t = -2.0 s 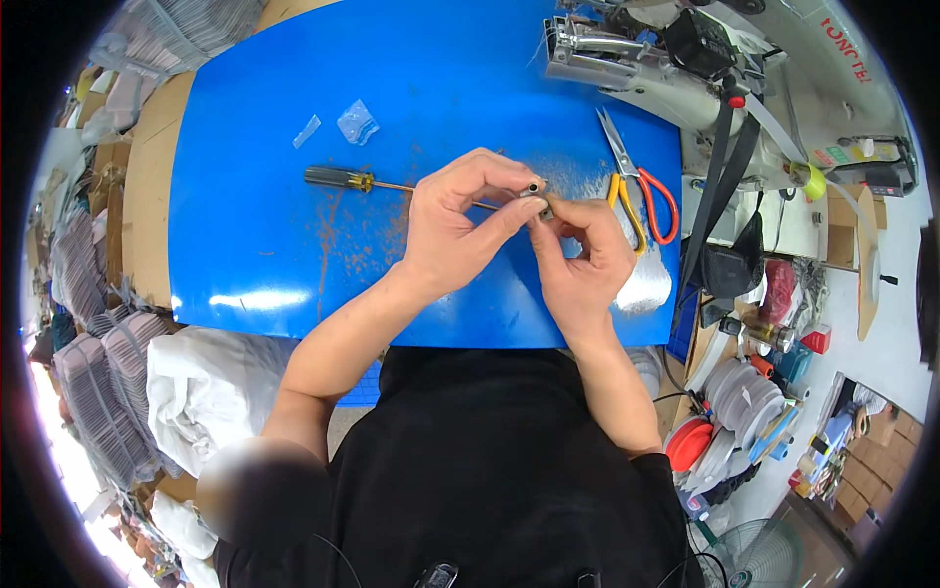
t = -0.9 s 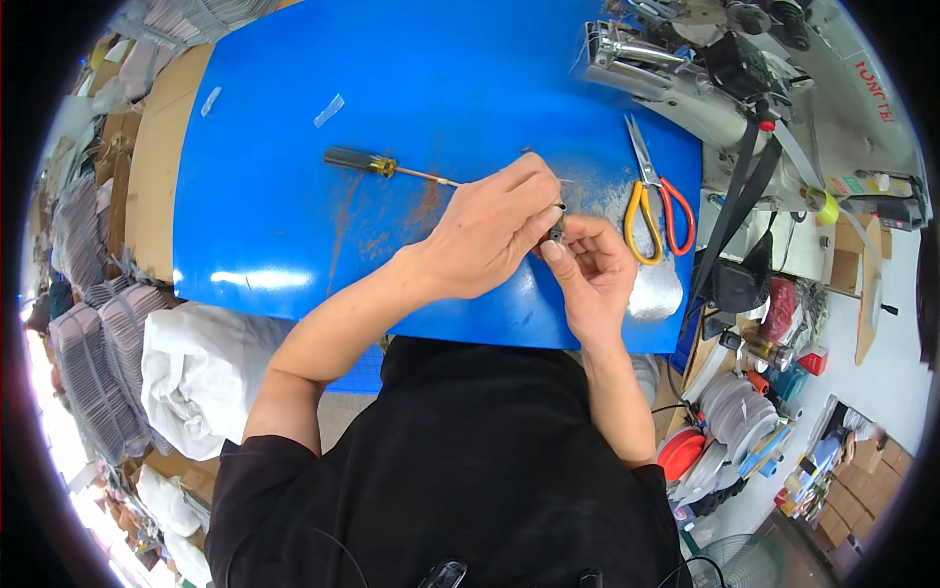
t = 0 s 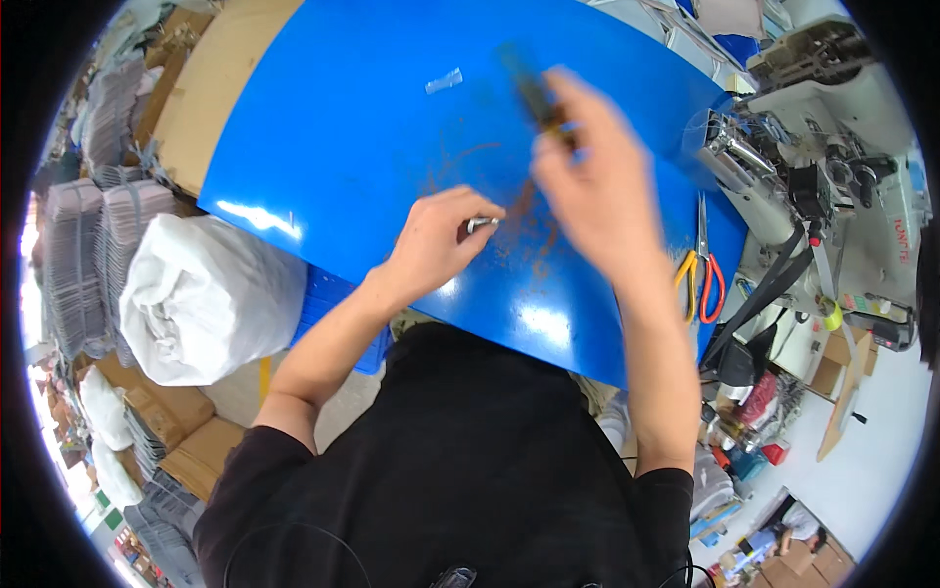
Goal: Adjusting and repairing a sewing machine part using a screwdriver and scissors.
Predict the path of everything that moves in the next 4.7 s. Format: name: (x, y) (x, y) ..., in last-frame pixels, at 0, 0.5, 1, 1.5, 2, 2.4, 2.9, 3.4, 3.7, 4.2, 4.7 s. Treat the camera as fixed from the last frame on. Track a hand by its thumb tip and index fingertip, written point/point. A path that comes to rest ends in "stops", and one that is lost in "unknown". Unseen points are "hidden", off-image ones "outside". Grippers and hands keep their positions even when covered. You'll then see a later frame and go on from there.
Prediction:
long screwdriver with black and yellow handle: (555, 129) (765, 261) (703, 205) (685, 203) (654, 194) (584, 194) (586, 187) (574, 195) (596, 190) (619, 171) (624, 165)
small metal presser foot: (480, 223) (515, 220) (514, 222) (514, 221) (522, 222) (526, 221) (521, 217) stops
left hand: (488, 224)/(498, 218) (523, 225)/(522, 215) (524, 226)/(525, 216) (526, 226)/(524, 217) (527, 226)/(524, 220) (528, 225)/(528, 220) (525, 225)/(525, 218) (524, 226)/(523, 219) stops

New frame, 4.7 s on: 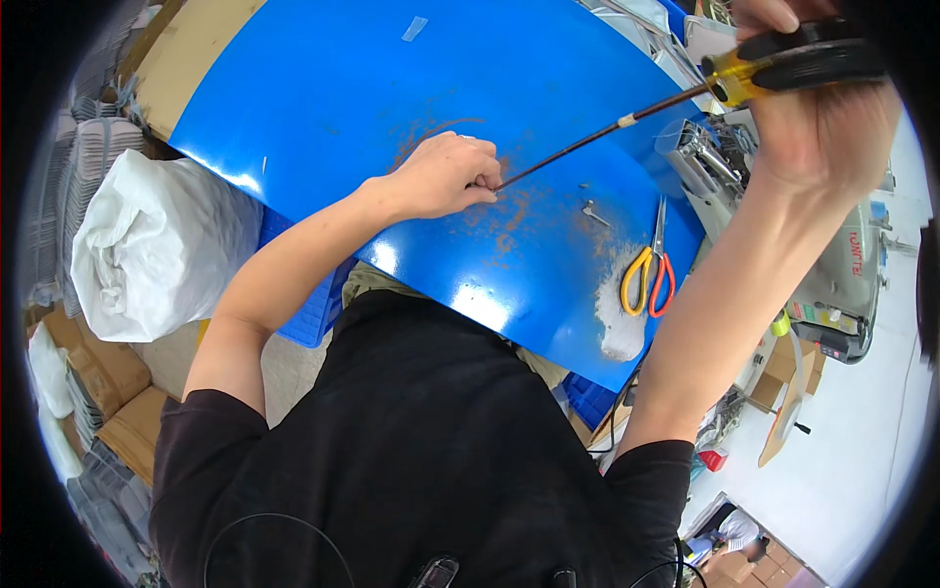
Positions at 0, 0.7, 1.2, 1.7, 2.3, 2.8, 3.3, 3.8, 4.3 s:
long screwdriver with black and yellow handle: (634, 118) (654, 320) (608, 233) stops
small metal presser foot: (491, 187) (539, 166) (618, 196) (625, 211) (619, 216) (612, 213) (632, 188) (696, 137) hidden
left hand: (494, 199)/(489, 188) (549, 164)/(545, 161) (623, 187)/(618, 184) (635, 195)/(626, 199) (627, 201)/(625, 196) (625, 194)/(609, 188) (647, 177)/(623, 188) (715, 113)/(700, 131) (718, 122)/(710, 133)

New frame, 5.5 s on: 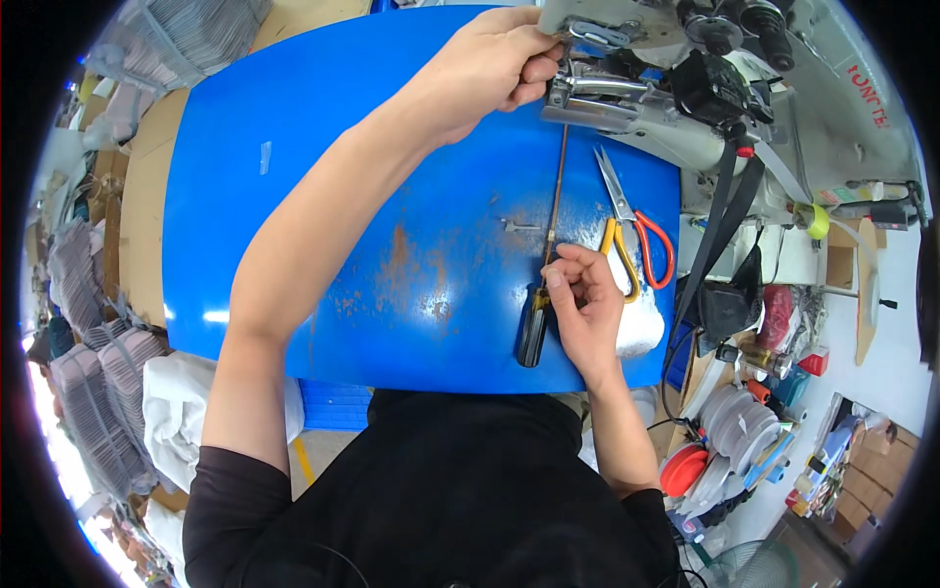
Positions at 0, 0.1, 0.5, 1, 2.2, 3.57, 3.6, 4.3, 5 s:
long screwdriver with black and yellow handle: (552, 234) (552, 234) (552, 234) (552, 234) (521, 295) (267, 151) (268, 150) (253, 100) (237, 116)
left hand: (558, 26)/(554, 57) (557, 26)/(552, 57) (560, 21)/(540, 52) (568, 28)/(559, 58) (472, 67)/(489, 101) (135, 267)/(147, 217) (131, 268)/(144, 216) (113, 210)/(132, 147) (125, 227)/(139, 164)
right hand: (552, 274)/(562, 254) (551, 275)/(562, 255) (554, 271)/(563, 251) (553, 270)/(565, 251) (505, 308)/(516, 298) (466, 29)/(418, 38) (465, 29)/(417, 38) (457, 29)/(421, 31) (468, 13)/(430, 48)

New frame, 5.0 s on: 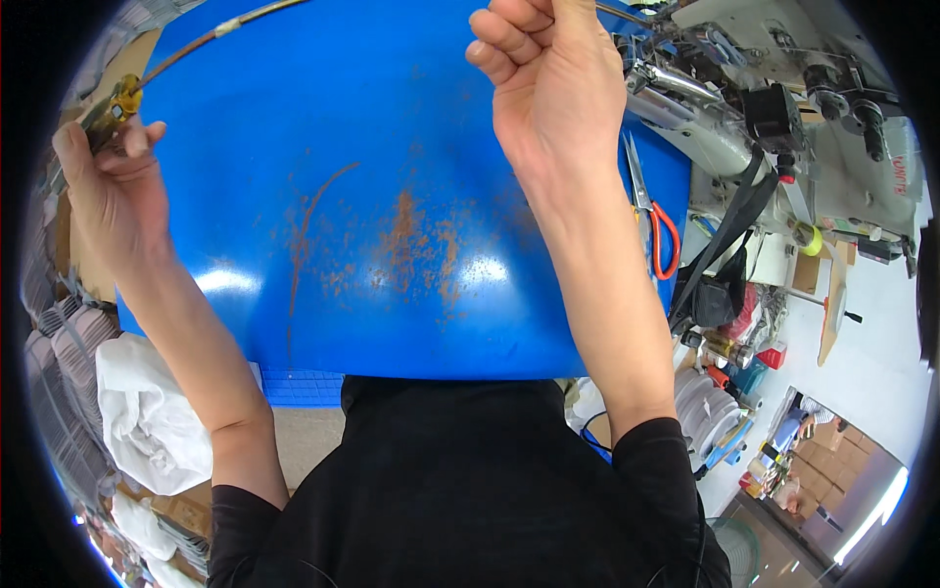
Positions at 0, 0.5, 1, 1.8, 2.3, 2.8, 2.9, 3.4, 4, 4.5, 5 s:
long screwdriver with black and yellow handle: (242, 21) (404, 258) (453, 300) (456, 300) (457, 300) (451, 294) (448, 294) (437, 287) (427, 287) (444, 287) (443, 272)
left hand: (70, 184)/(97, 96) (508, 42)/(526, 5) (630, 14)/(595, 25) (634, 9)/(620, 37) (643, 9)/(627, 32) (643, 5)/(628, 37) (651, 9)/(632, 40) (667, 18)/(654, 2) outside/(625, 7) (646, 16)/(626, 34) (647, 25)/(625, 28)
right hand: outside (592, 221)/(542, 231) (597, 272)/(560, 276) unknown

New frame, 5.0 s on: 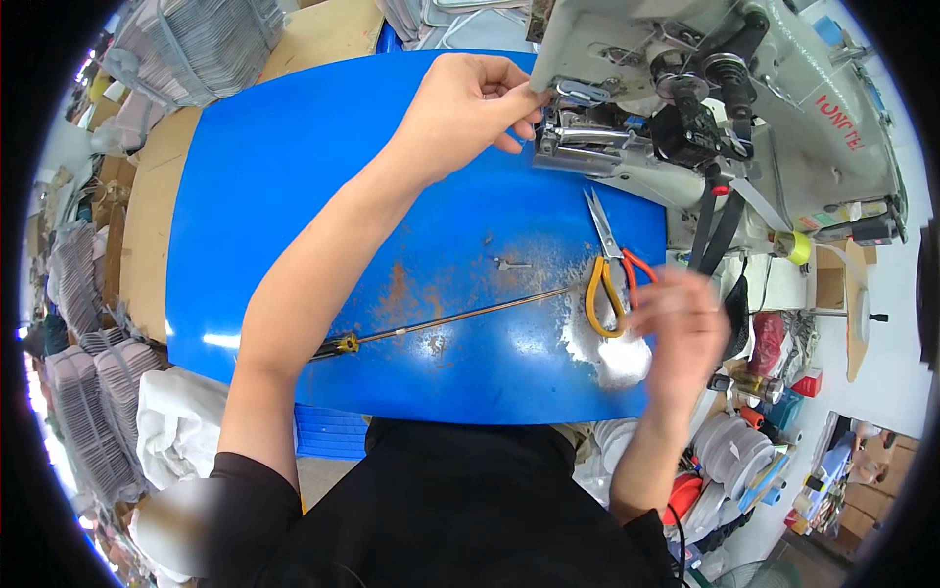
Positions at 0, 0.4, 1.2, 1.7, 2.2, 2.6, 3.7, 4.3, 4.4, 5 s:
left hand: (553, 91)/(547, 97) (557, 88)/(546, 102) (553, 88)/(541, 104) (553, 94)/(542, 101) (549, 93)/(549, 92) (550, 94)/(549, 91) (547, 96)/(543, 93) (541, 83)/(537, 88) (546, 83)/(532, 87) (530, 78)/(535, 80)

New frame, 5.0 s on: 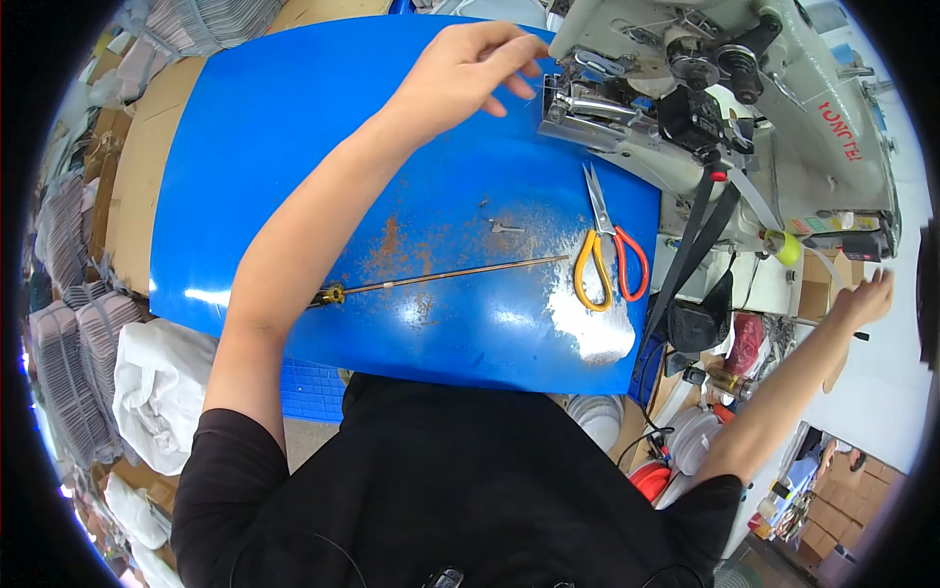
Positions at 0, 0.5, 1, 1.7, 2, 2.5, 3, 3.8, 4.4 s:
long screwdriver with black and yellow handle: (405, 281) (394, 290) (281, 243) (276, 79) (289, 71) (299, 59) (301, 51) (308, 47) (313, 48)
left hand: (543, 52)/(546, 55) (325, 321)/(318, 294) (183, 247)/(184, 254) (157, 131)/(181, 114) (162, 113)/(189, 96) (165, 104)/(180, 78) (168, 93)/(178, 68) (172, 83)/(186, 62) (174, 87)/(195, 63)
right hand: (894, 273)/(890, 266) (462, 317)/(461, 309) (472, 132)/(480, 156) (477, 34)/(441, 31) (494, 39)/(454, 37) (511, 39)/(475, 29) stops

